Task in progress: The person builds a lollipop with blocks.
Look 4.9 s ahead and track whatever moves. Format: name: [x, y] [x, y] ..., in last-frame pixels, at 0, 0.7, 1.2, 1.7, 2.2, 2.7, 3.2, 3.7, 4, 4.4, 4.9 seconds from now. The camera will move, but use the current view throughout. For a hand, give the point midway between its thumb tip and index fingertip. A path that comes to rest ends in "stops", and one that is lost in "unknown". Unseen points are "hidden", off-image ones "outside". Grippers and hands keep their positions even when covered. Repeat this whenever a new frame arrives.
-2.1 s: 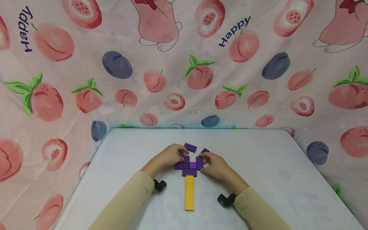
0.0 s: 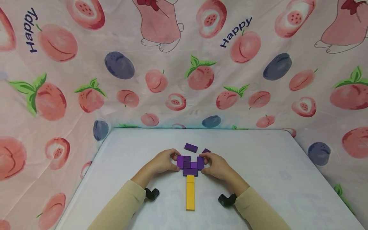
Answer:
right hand: [200, 164] [201, 163] [203, 162] [206, 159] [209, 154] [209, 153] [207, 153] [208, 153] [208, 153] [207, 154] [202, 154]

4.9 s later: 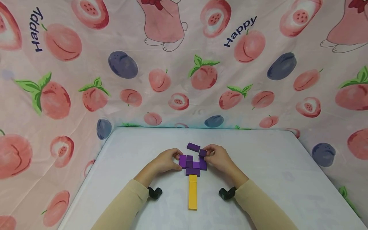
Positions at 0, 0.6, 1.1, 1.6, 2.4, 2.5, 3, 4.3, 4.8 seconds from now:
small dark purple square block: [202, 153] [198, 155] [196, 156] stops
right hand: [204, 154] [200, 156] [199, 157] [198, 158] [198, 158] [198, 158] [198, 157] [201, 148] [200, 147]

